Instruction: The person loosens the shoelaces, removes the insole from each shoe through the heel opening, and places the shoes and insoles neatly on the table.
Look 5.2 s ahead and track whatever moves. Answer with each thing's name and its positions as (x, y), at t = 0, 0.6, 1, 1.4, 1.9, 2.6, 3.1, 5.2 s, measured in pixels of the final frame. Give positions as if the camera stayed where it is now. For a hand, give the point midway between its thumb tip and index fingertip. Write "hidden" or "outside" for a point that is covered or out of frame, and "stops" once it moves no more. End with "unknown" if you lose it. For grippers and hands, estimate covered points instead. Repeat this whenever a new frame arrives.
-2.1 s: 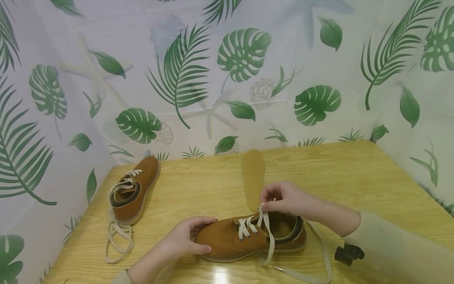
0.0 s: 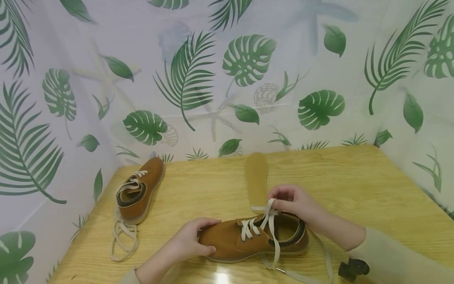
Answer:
cream shoelace: (270, 208) (272, 203) (276, 202) (278, 199) (285, 194) (289, 192) (290, 191) hidden
right hand: (272, 198) (280, 189) (287, 187) (291, 183) (305, 173) (313, 166) (313, 164) unknown

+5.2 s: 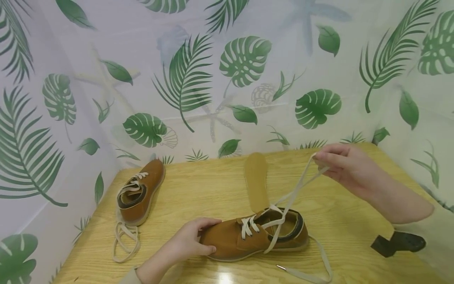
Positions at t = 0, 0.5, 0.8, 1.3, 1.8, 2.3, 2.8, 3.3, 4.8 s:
cream shoelace: hidden (292, 178) (298, 175) (308, 169) (317, 169) (327, 177) (326, 190) (310, 199) (279, 208)

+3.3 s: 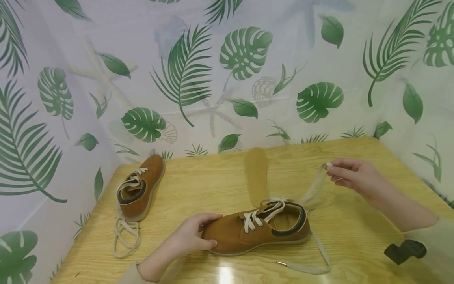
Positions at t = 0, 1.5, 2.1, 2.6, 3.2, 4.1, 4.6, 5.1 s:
cream shoelace: (311, 195) (278, 201) (272, 213) (269, 203) stops
right hand: (326, 167) (290, 196) (280, 199) (278, 195) (285, 199) (283, 206) (278, 206) (280, 213)

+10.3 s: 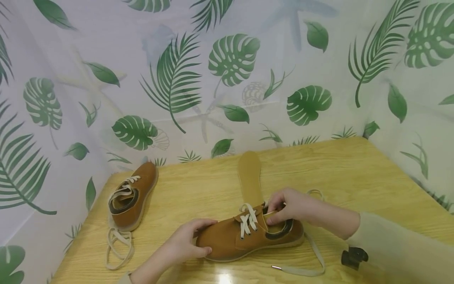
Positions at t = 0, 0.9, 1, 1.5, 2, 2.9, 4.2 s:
right hand: (272, 215) (272, 213) (272, 214) (271, 213) (269, 210) (271, 204) (273, 206)

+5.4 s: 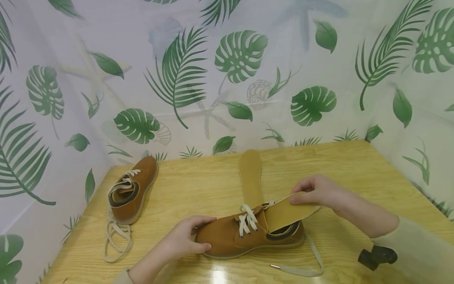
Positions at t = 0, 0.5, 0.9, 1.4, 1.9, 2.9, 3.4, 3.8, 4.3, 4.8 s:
brown leather shoe: (250, 234) (249, 234) (249, 235) (249, 235) (249, 234) (249, 234) (248, 234) (246, 236) (234, 238) (235, 240)
tan insole: (288, 212) (292, 210) (295, 209) (300, 207) (306, 205) (318, 200) (325, 199) (327, 200) (322, 203) (329, 196)
left hand: (223, 225) (223, 225) (222, 225) (223, 224) (223, 225) (223, 224) (222, 223) (218, 218) (209, 208) (219, 217)
right hand: (291, 196) (296, 193) (302, 191) (309, 188) (317, 186) (334, 178) (346, 173) (352, 175) (349, 178) (357, 174)

